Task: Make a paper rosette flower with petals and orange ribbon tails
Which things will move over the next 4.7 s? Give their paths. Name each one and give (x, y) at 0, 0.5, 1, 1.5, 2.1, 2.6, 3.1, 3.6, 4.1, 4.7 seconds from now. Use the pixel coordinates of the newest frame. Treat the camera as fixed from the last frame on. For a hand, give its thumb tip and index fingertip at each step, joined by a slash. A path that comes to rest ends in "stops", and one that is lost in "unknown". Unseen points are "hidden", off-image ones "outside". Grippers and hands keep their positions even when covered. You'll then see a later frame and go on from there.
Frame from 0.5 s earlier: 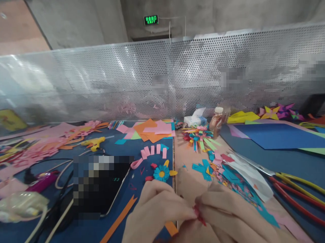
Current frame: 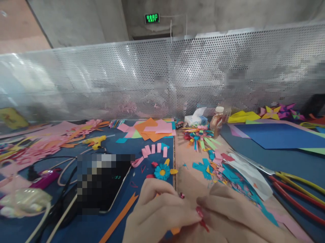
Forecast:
red paper strip loop: (202, 218) (203, 221) (204, 223) (197, 228) (197, 234) (197, 232) (199, 231) (197, 230) (195, 227) (189, 213)
right hand: (234, 236)/(202, 213) (214, 221)/(202, 212) (206, 226)/(216, 236) (204, 223)/(202, 220) (200, 232)/(199, 236) (198, 226)/(201, 234) (198, 232)/(196, 232) (200, 225)/(199, 236) (202, 223)/(198, 232) (197, 211)/(192, 222)

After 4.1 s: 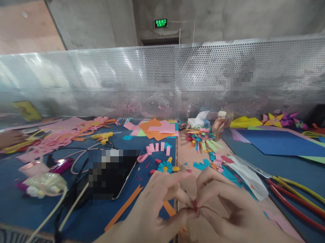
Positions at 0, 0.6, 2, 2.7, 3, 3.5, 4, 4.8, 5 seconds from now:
red paper strip loop: (196, 207) (190, 198) (194, 201) (194, 198) (195, 198) (193, 195) (190, 193) (193, 186) (192, 186)
left hand: (192, 210)/(191, 174) (184, 195)/(191, 193) (184, 200)/(193, 207) (181, 199)/(192, 203) (180, 204)/(193, 205) (180, 198)/(192, 200) (166, 191)/(178, 192) (190, 196)/(184, 178) (188, 192)/(184, 176)
right hand: (201, 206)/(198, 209) (197, 197)/(193, 203) (212, 210)/(198, 208) (211, 205)/(196, 199) (216, 211)/(196, 201) (198, 198)/(192, 194) (193, 194)/(194, 203) (196, 188)/(194, 193) (195, 188)/(192, 190)

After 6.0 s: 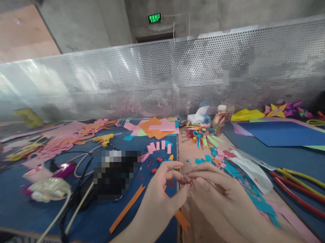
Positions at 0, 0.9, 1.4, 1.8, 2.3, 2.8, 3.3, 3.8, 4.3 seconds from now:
red paper strip loop: (191, 184) (193, 194) (187, 187) (186, 188) (187, 189) (188, 189) (186, 193) (178, 187) (161, 185)
left hand: (185, 186)/(183, 168) (185, 185)/(180, 168) (190, 192)/(176, 165) (185, 189)/(171, 162) (187, 190)/(170, 163) (188, 193)/(170, 164) (186, 197)/(171, 165) (178, 189)/(163, 164) (158, 187)/(148, 166)
right hand: (195, 179)/(187, 182) (215, 208)/(196, 206) (202, 201)/(193, 197) (191, 181)/(188, 187) (192, 183)/(189, 190) (189, 193)/(184, 187) (189, 189)/(185, 196) (181, 179)/(179, 185) (160, 176)/(164, 185)

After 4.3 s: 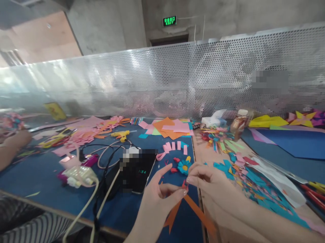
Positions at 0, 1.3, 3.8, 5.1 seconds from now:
red paper strip loop: (185, 186) (164, 174) stops
single orange paper ribbon: hidden (149, 201) (162, 208) (161, 201)
left hand: (187, 187)/(170, 166) (148, 204)/(154, 193) (147, 213)/(163, 214) (161, 155)/(169, 153)
right hand: (188, 176)/(191, 186) (163, 160)/(164, 167) (192, 174)/(190, 159) (190, 147)/(183, 145)

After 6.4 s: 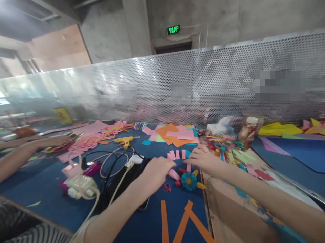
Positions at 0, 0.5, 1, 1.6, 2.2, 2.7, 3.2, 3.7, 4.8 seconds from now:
pink paper petal: (174, 174) (174, 175) (174, 175) (174, 175) (175, 175) (166, 145) stops
yellow hot glue gun: (124, 141) (126, 138) (140, 120) (193, 116) (223, 149) (200, 150) stops
left hand: (164, 167)/(173, 164) (138, 139)/(136, 136) (149, 121)/(138, 114) (171, 130)/(169, 127) (172, 178)/(174, 172) (162, 149)/(162, 148) stops
right hand: (195, 160)/(185, 162) (197, 155)/(189, 153) (172, 135)/(168, 141) (183, 119)/(181, 120) (208, 150)/(204, 163) (191, 160)/(199, 171) (189, 160)/(201, 177) (191, 160)/(202, 175) (192, 162)/(202, 178)

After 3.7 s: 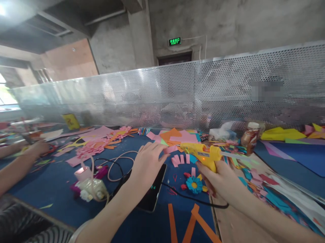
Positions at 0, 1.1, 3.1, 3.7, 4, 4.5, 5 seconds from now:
pink paper petal: (172, 149) (170, 148) (144, 128) (187, 164) (186, 166) (187, 168) (186, 165)
yellow hot glue gun: (205, 154) (204, 155) hidden (120, 146) stops
blue paper flower with yellow petals: (194, 185) (194, 185) (194, 185) (194, 185) (197, 187) (196, 190) (202, 182)
left hand: (167, 154)/(167, 152) (168, 153)/(167, 152) (144, 133)/(142, 132) (183, 163)/(187, 164) (182, 164)/(185, 166) (181, 165)/(187, 165) (182, 161)/(186, 159)
right hand: (196, 163)/(207, 176) (197, 165)/(207, 180) (146, 127)/(147, 128) (198, 180)/(199, 175) (199, 194)/(201, 184) (201, 191)/(207, 192) (207, 181)/(211, 185)

